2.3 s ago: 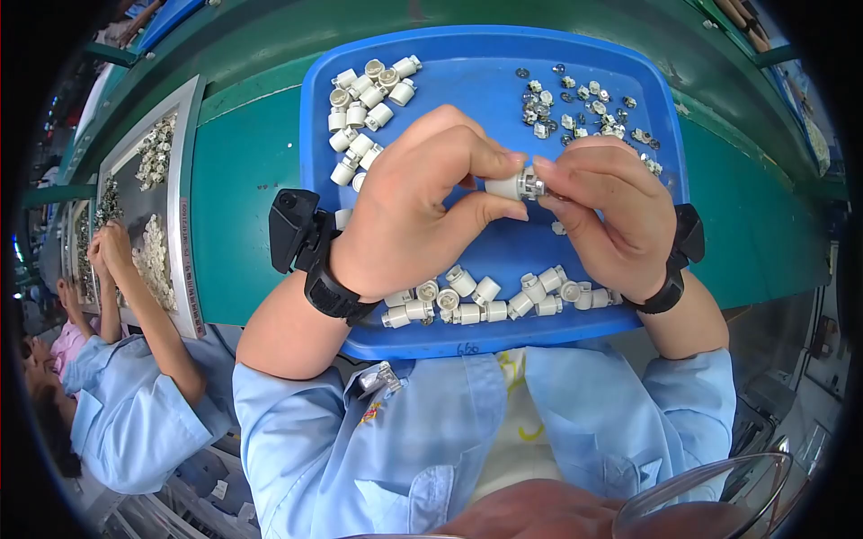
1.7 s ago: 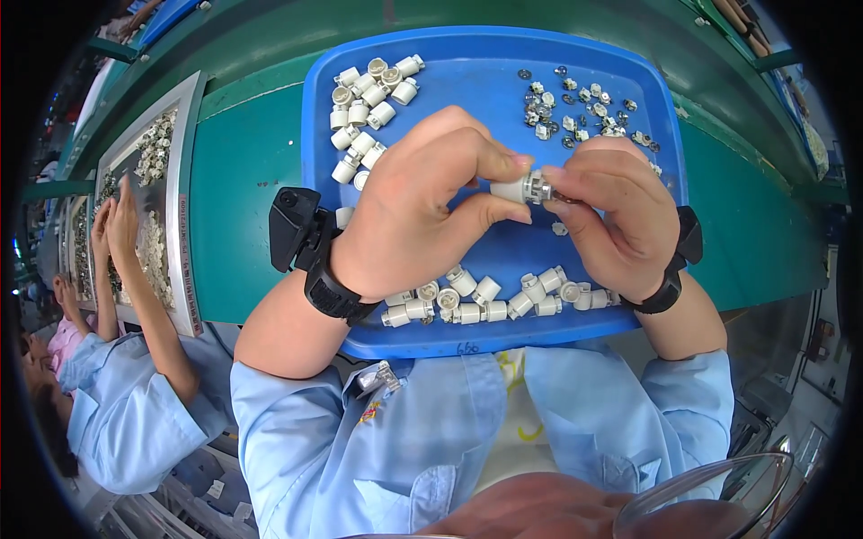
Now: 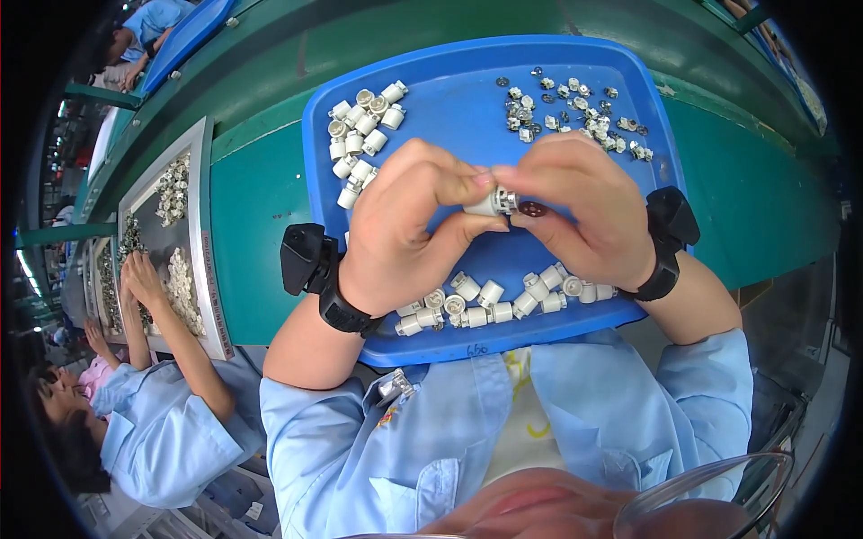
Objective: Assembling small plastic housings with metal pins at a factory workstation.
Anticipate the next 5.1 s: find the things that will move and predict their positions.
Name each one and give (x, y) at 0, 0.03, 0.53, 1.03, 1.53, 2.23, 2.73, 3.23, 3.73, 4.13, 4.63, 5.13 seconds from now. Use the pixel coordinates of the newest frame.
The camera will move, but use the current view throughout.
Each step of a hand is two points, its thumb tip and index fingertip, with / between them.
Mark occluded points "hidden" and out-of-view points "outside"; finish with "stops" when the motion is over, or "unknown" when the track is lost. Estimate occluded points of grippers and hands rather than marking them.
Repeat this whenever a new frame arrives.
white cylindrical plastic housing: (481, 202) (482, 204) (481, 201) (482, 201) (491, 209) (491, 192) (482, 193) (481, 192) (485, 182) (506, 178) outside outside
pin insert with metal disc: (508, 201) (508, 202) (509, 197) (507, 202) (510, 211) (513, 192) (511, 191) (509, 192) (497, 186) (521, 176) hidden hidden
left hand: (499, 223)/(483, 194) (499, 224)/(483, 194) (499, 221)/(482, 194) (495, 221)/(483, 196) (488, 218)/(485, 213) (497, 216)/(492, 180) (495, 221)/(478, 152) (495, 224)/(480, 147) (486, 199)/(482, 123) (497, 198)/(488, 131) (505, 214)/(505, 179) (507, 214)/(509, 182)
right hand: (526, 208)/(521, 189) (525, 209)/(520, 191) (523, 211)/(521, 189) (524, 207)/(508, 184) (518, 208)/(514, 194) (529, 185)/(493, 166) (525, 192)/(492, 166) (527, 192)/(497, 169) (511, 221)/(496, 171) (510, 200)/(508, 162) outside outside

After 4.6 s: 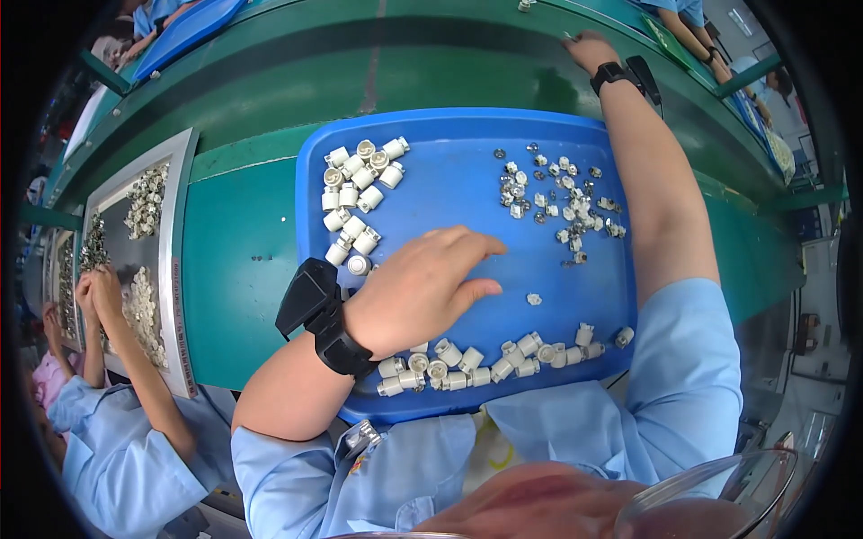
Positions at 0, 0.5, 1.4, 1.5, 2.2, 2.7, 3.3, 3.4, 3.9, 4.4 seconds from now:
white cylindrical plastic housing: (569, 39) (550, 60) (550, 60) (550, 60) (550, 60) (550, 60) hidden hidden hidden hidden
white cylindrical plastic housing: (391, 175) (391, 175) (391, 175) (391, 175) (412, 187) (425, 214) (465, 230) (467, 232) (456, 231) (442, 240)
pin insert with metal disc: hidden hidden hidden hidden hidden hidden (532, 199) (535, 195) (503, 238) (489, 245)
left hand: (492, 289)/(495, 254) (494, 289)/(498, 257) (477, 263)/(482, 236) (476, 263)/(481, 236) (426, 219)/(418, 183) (430, 227)/(428, 203) (473, 249)/(470, 221) (471, 251)/(473, 222) (474, 262)/(475, 230) (483, 257)/(482, 235)
right hand: (558, 40)/(574, 41) (620, 41)/(606, 39) outside outside outside (565, 537)/(568, 534) (540, 198)/(546, 185) (540, 196)/(547, 185) (514, 250)/(502, 217) (509, 262)/(503, 236)

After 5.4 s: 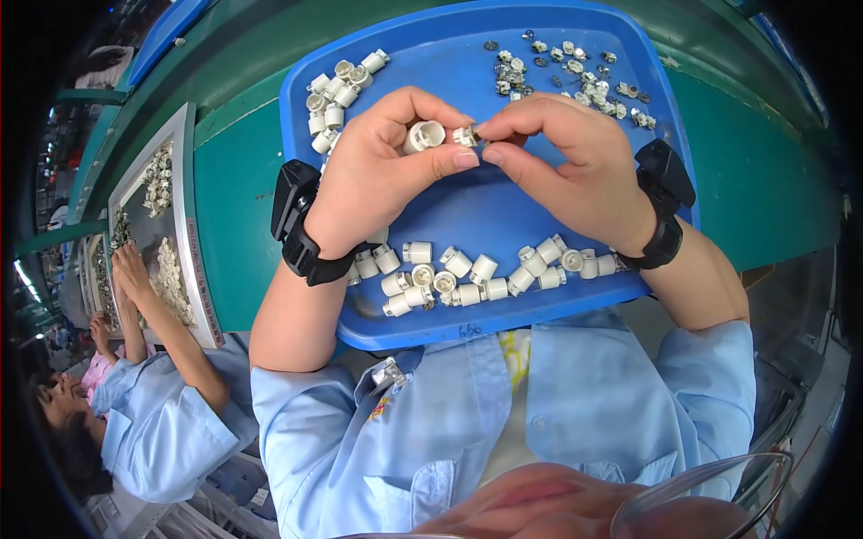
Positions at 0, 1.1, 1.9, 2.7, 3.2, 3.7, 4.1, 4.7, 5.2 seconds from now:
white cylindrical plastic housing: (425, 136) (420, 141) (428, 152) (432, 148) (442, 130) (454, 157) (460, 150) stops
pin insert with metal disc: (465, 137) (473, 135) (488, 138) (492, 137) (505, 121) (481, 154) (489, 146) (491, 147) (494, 155)
left hand: (472, 155)/(470, 123) (471, 153)/(470, 115) (472, 155)/(479, 133) (469, 158)/(459, 104) (477, 156)/(459, 104) (482, 183)/(467, 139) (477, 172)/(471, 131) (480, 170)/(469, 134) (484, 182)/(468, 144)
right hand: (502, 153)/(493, 133) (510, 153)/(508, 132) (499, 155)/(477, 111) (510, 155)/(499, 125) (519, 146)/(512, 111) (503, 170)/(497, 145) (508, 162)/(493, 124) (510, 159)/(499, 133) (512, 173)/(503, 145)

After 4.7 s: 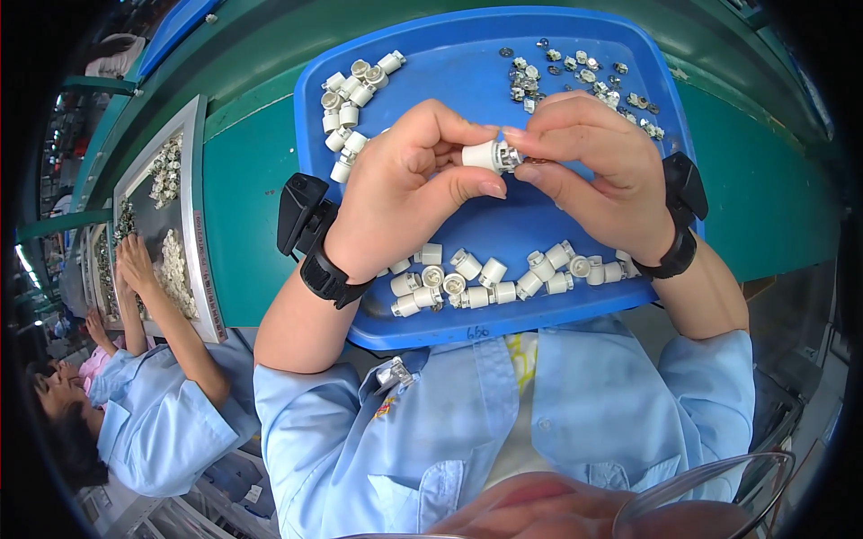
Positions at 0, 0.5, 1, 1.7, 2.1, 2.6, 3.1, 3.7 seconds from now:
white cylindrical plastic housing: (481, 158) (483, 164) (479, 167) (505, 215) (492, 172) outside outside outside
pin insert with metal disc: (508, 156) (510, 164) (507, 168) (515, 216) (508, 171) hidden hidden hidden
left hand: (496, 179)/(487, 143) (500, 190)/(485, 152) (497, 190)/(480, 151) (507, 242)/(497, 200) (505, 213)/(477, 156) (490, 172)/(467, 107) (499, 195)/(497, 158) (397, 122)/(380, 93)
right hand: (525, 168)/(517, 144) (526, 183)/(520, 155) (530, 195)/(527, 172) (525, 222)/(529, 193) (525, 186)/(506, 157) outside outside (579, 176)/(575, 145)

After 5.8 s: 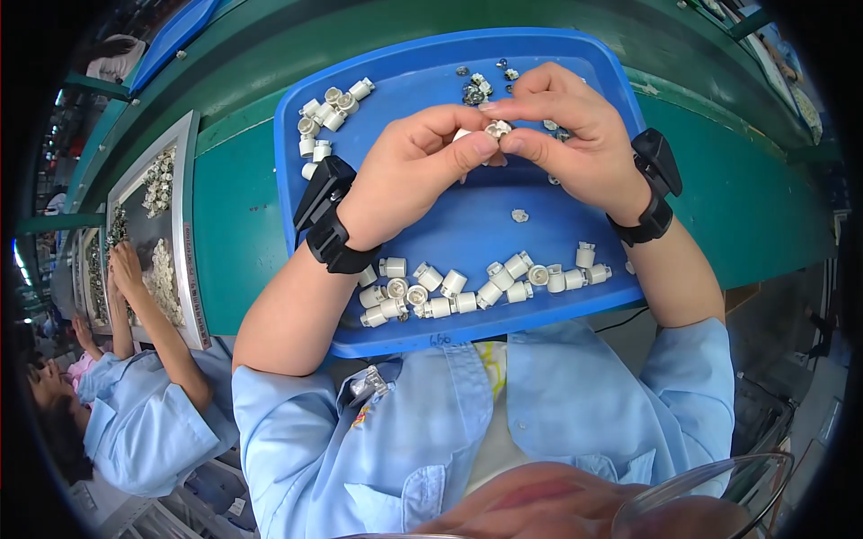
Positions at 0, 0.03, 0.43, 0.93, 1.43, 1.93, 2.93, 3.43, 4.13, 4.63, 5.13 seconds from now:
white cylindrical plastic housing: (464, 137) (464, 137) (444, 139) (432, 144) (437, 150) (445, 153) (464, 119) (475, 128) (476, 134) (476, 142) (478, 151)
pin insert with metal disc: (498, 131) (498, 130) (507, 121) (496, 127) (498, 132) (493, 126) (501, 118) (497, 126) (497, 132) (498, 140) (502, 150)
left hand: (493, 139)/(501, 135) (492, 140)/(500, 134) (485, 142)/(487, 139) (485, 132)/(486, 136) (488, 142)/(493, 135) (482, 139)/(487, 123) (476, 139)/(476, 101) (484, 158)/(476, 112) (490, 164)/(479, 115) (492, 175)/(481, 122) (492, 185)/(485, 134)
right hand: (512, 143)/(494, 107) (513, 144)/(493, 107) (521, 130)/(500, 107) (512, 135)/(498, 115) (514, 148)/(492, 115) (509, 144)/(491, 111) (522, 133)/(513, 110) (515, 142)/(506, 116) (517, 145)/(509, 117) (517, 155)/(516, 132) (520, 164)/(522, 139)

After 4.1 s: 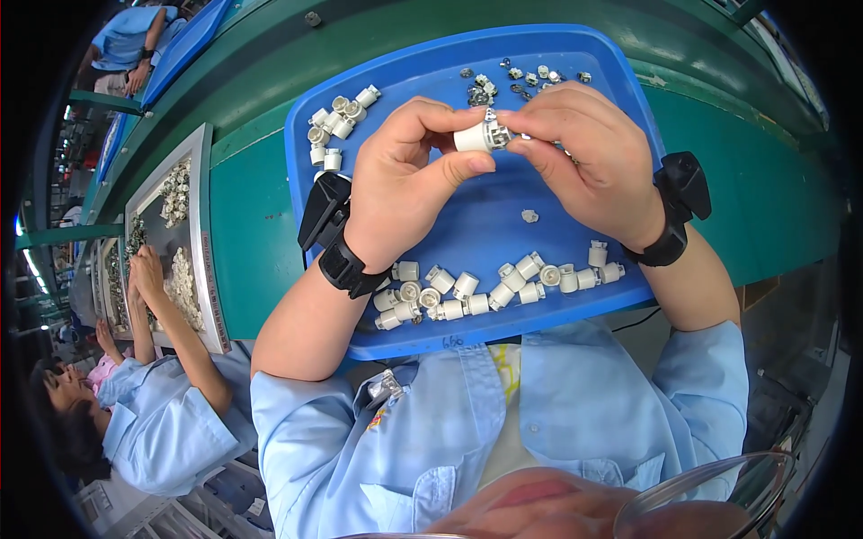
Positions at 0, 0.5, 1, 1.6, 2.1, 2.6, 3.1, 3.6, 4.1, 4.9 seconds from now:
white cylindrical plastic housing: (473, 139) (474, 147) (476, 156) (478, 162) (479, 166) (481, 169) (480, 166) (466, 147) (487, 175) (492, 190)
pin insert with metal disc: (498, 135) (499, 142) (503, 153) (512, 173) (506, 164) (507, 165) (507, 165) (492, 144) (512, 173) (512, 189)
left hand: (492, 167)/(479, 118) (495, 178)/(482, 126) (495, 188)/(485, 137) unknown
right hand: (519, 146)/(508, 119) (519, 157)/(516, 133) (523, 165)/(522, 140) (529, 188)/(534, 167) (525, 182)/(526, 165) unknown

